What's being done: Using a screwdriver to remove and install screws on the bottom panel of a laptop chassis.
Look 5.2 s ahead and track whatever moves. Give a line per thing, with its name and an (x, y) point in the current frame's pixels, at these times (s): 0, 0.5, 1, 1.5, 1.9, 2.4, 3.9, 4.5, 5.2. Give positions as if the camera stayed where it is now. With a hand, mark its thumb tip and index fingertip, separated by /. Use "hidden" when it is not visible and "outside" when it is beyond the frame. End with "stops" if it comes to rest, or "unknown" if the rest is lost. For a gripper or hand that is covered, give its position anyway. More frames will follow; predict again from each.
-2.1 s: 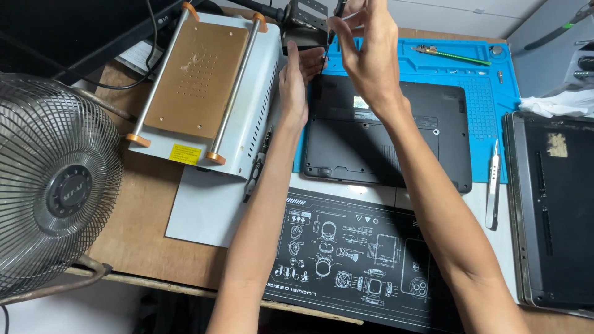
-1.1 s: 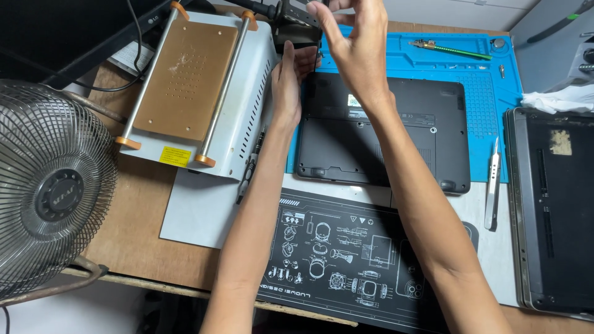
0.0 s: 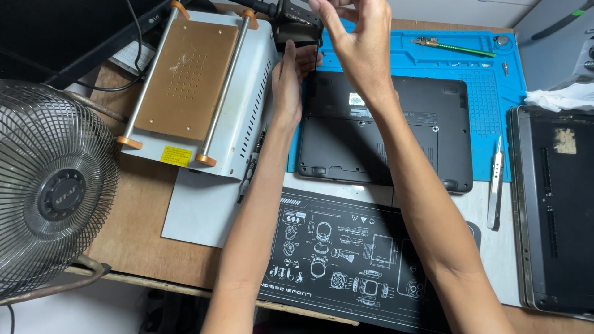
black screwdriver with blue cap: (320, 31) (321, 30) (321, 30) (322, 30) (322, 30) (322, 30) (321, 30) (321, 29) (343, 19)
right hand: (315, 2)/outside (320, 1)/outside (330, 0)/outside (315, 5)/outside (318, 4)/(328, 1) (324, 3)/outside (324, 5)/outside (325, 4)/outside outside/(360, 4)

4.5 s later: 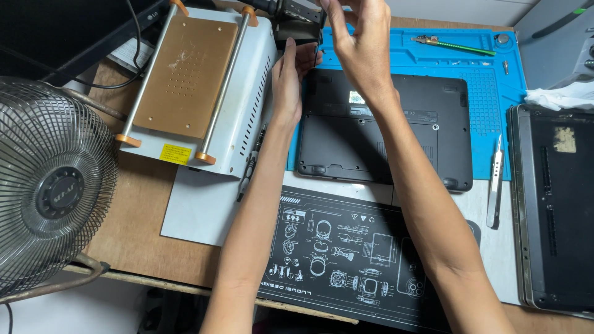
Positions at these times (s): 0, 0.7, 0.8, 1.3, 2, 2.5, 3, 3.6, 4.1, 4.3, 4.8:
black screwdriver with blue cap: (321, 26) (343, 16) (364, 22) (473, 106) (354, 48) (343, 41) (346, 45) (373, 27) (397, 21) stops
left hand: (291, 41)/(317, 45) (289, 41)/(319, 44) (292, 42)/(320, 45) (295, 45)/(321, 46) (290, 43)/(317, 46) (291, 43)/(318, 45) (294, 42)/(319, 45) (308, 46)/(323, 44) (328, 57)/(332, 55) (330, 58)/(334, 55) (332, 57)/(333, 60)
right hand: (326, 1)/outside outside/(361, 1) (385, 0)/outside (502, 77)/(585, 63) (366, 37)/(393, 28) (356, 26)/(382, 14) (356, 31)/(379, 21) (399, 7)/outside (435, 1)/outside (434, 1)/outside (429, 1)/outside

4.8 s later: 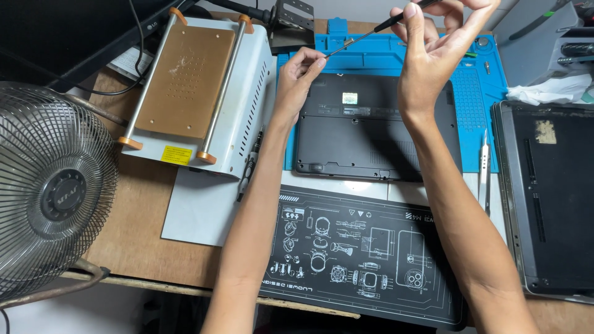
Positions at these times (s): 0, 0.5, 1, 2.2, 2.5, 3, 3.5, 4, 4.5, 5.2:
black screwdriver with blue cap: (383, 26) (385, 27) (426, 27) (493, 144) (499, 144) (506, 147) (521, 154) (520, 155) stops
left hand: (325, 60)/(327, 62) (328, 61)/(330, 61) (324, 52)/(331, 44) (323, 53)/(333, 53) (323, 53)/(333, 53) (323, 53)/(333, 54) (323, 53)/(332, 54) (323, 53)/(332, 54) (350, 74)/(351, 70) (523, 173)/(521, 167)
right hand: (413, 5)/outside (416, 3)/outside (471, 1)/outside (505, 139)/(512, 123) (506, 137)/(516, 125) (516, 139)/(525, 131) (536, 145)/(544, 132) (528, 149)/(552, 142) (528, 150)/(548, 138) (525, 137)/(577, 146)

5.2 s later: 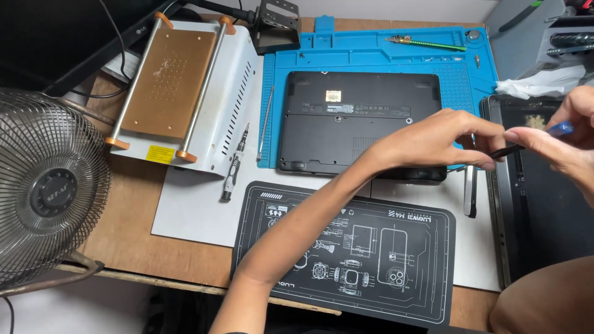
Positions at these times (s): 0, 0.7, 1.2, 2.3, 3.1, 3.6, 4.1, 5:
black screwdriver with blue cap: (500, 153) (502, 153) (482, 149) (459, 142) (464, 141) (464, 140) (465, 142) (457, 148)
left hand: (499, 169)/(498, 163) (493, 166)/(495, 156) (459, 128)/(465, 115) (458, 163)/(467, 154) (458, 150)/(470, 159) (459, 147)/(464, 160) (458, 150)/(458, 158) (448, 162)/(462, 164)
right hand: (507, 132)/(560, 141) (504, 142)/(542, 141) (487, 143)/(525, 137) (452, 115)/(508, 143) (480, 136)/(484, 121) (481, 133)/(484, 120) (480, 140)/(480, 124) (471, 141)/(508, 141)

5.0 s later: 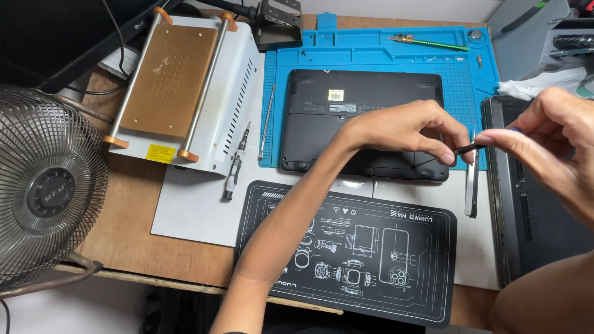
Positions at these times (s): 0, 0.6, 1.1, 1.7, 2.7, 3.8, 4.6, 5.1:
black screwdriver with blue cap: (464, 149) (466, 151) (486, 142) (509, 157) (501, 159) stops
left hand: (455, 164)/(469, 166) (456, 171)/(457, 165) (477, 159)/(487, 158) (505, 171)/(515, 172) (494, 167)/(523, 171) (513, 180)/(496, 163) (508, 170)/(499, 164) (511, 176)/(493, 164)
right hand: (479, 143)/(515, 143) (493, 150)/(496, 132) (517, 129)/(519, 120) (535, 144)/(541, 132) (524, 153)/(542, 145) (522, 151)/(527, 138) (518, 152)/(532, 135) (517, 154)/(528, 141)

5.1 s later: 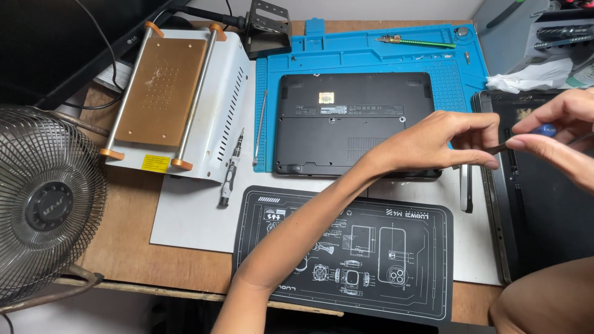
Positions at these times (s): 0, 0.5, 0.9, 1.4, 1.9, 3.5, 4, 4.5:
black screwdriver with blue cap: (495, 149) (493, 151) (493, 151) (496, 151) (492, 149) hidden hidden (485, 92)
left hand: (501, 167)/(483, 157) (498, 168)/(492, 157) (497, 169)/(495, 158) (498, 164)/(495, 161) (495, 163)/(483, 159) (440, 155)/(435, 152) (452, 152)/(443, 144) (471, 117)/(472, 107)

